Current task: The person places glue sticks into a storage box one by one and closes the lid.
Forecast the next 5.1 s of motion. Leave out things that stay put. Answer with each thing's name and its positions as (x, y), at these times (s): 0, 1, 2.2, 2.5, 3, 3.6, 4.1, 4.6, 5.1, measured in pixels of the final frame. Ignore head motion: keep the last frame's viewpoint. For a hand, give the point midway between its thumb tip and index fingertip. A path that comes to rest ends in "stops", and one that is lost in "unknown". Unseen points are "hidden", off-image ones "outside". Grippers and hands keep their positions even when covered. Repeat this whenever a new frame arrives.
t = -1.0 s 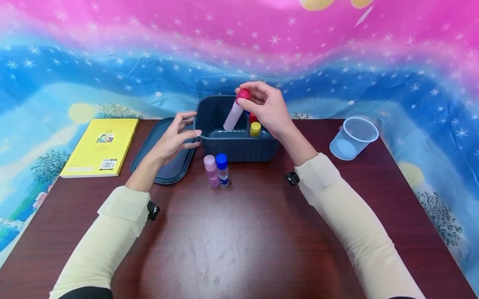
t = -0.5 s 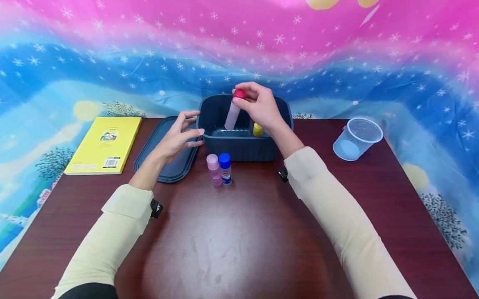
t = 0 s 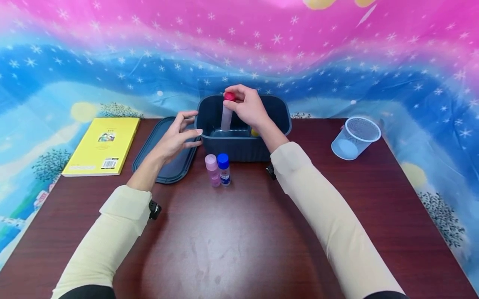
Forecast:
clear glue stick with crimson cap: (228, 112) (223, 118) (224, 122) stops
left hand: (202, 120) (202, 120) (201, 121) (202, 120) (201, 120) (194, 123) (194, 130) (207, 153) (215, 162)
right hand: (226, 95) (219, 103) (220, 107) (221, 103) (231, 98) (267, 93) (294, 103) (292, 110) (291, 111)

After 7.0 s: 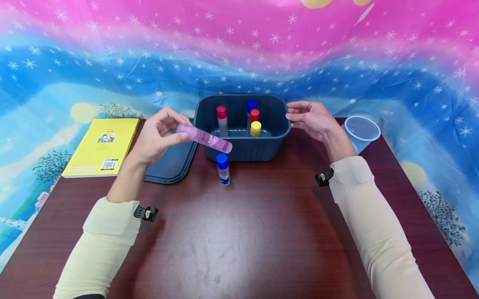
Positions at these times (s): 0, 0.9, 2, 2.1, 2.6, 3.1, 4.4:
pink glue stick: (205, 138) (218, 122) (234, 122) (235, 122) (239, 124) stops
left hand: (187, 131) (203, 118) (239, 112) (241, 113) (244, 118) (246, 117) (232, 112)

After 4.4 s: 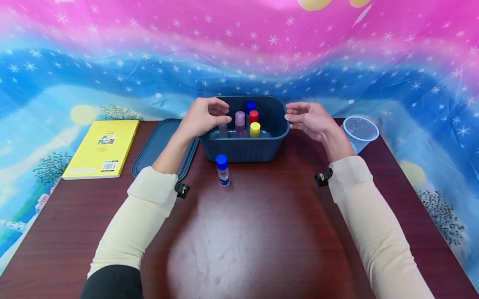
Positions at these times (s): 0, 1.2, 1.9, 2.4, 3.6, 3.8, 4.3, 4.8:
blue-capped glue stick with blue label: (223, 170) (223, 170) (223, 170) (223, 169) (222, 136) (221, 129) (216, 117) (216, 119)
left hand: (232, 113) (227, 150) (230, 163) (229, 162) (208, 116) (205, 110) (200, 99) (219, 102)

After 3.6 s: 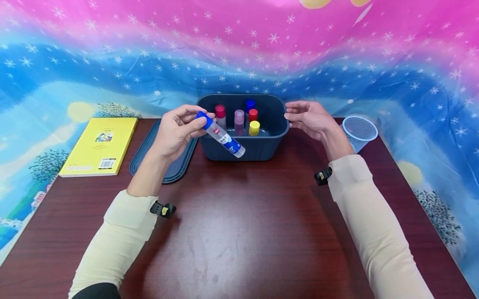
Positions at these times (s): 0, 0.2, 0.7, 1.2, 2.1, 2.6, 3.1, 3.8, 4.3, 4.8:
blue-capped glue stick with blue label: (221, 135) (220, 128) (216, 116) (216, 118) (229, 126) stops
left hand: (208, 115) (204, 108) (199, 97) (218, 100) (237, 122) (236, 124) (233, 116) (206, 104) (175, 113) (155, 125)

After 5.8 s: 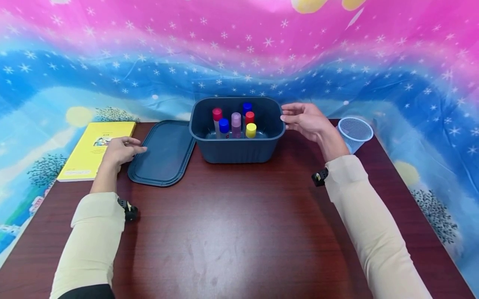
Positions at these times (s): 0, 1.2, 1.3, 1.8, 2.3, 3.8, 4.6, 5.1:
dark blue storage box lid: (162, 153) (165, 151) (162, 149) (149, 128) (148, 104) (219, 66) (221, 57) (232, 77)
left hand: (144, 145) (138, 148) (136, 147) (118, 133) (117, 116) (191, 89) (171, 15) (192, 66)
right hand: (284, 112) (284, 111) (284, 111) (285, 111) (285, 111) (264, 94) (278, 79) (287, 82)

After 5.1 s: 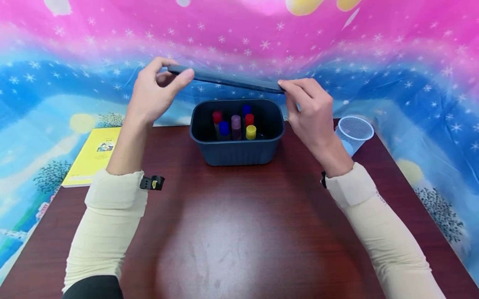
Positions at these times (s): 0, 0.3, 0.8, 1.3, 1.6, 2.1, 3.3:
dark blue storage box lid: (227, 80) (229, 92) (236, 88) (237, 96) (236, 102) (236, 109) (237, 120)
left hand: (189, 70) (196, 95) (195, 99) (195, 102) (198, 110) (201, 117) (203, 127)
right hand: (283, 83) (283, 89) (289, 83) (286, 102) (284, 110) (282, 119) (279, 128)

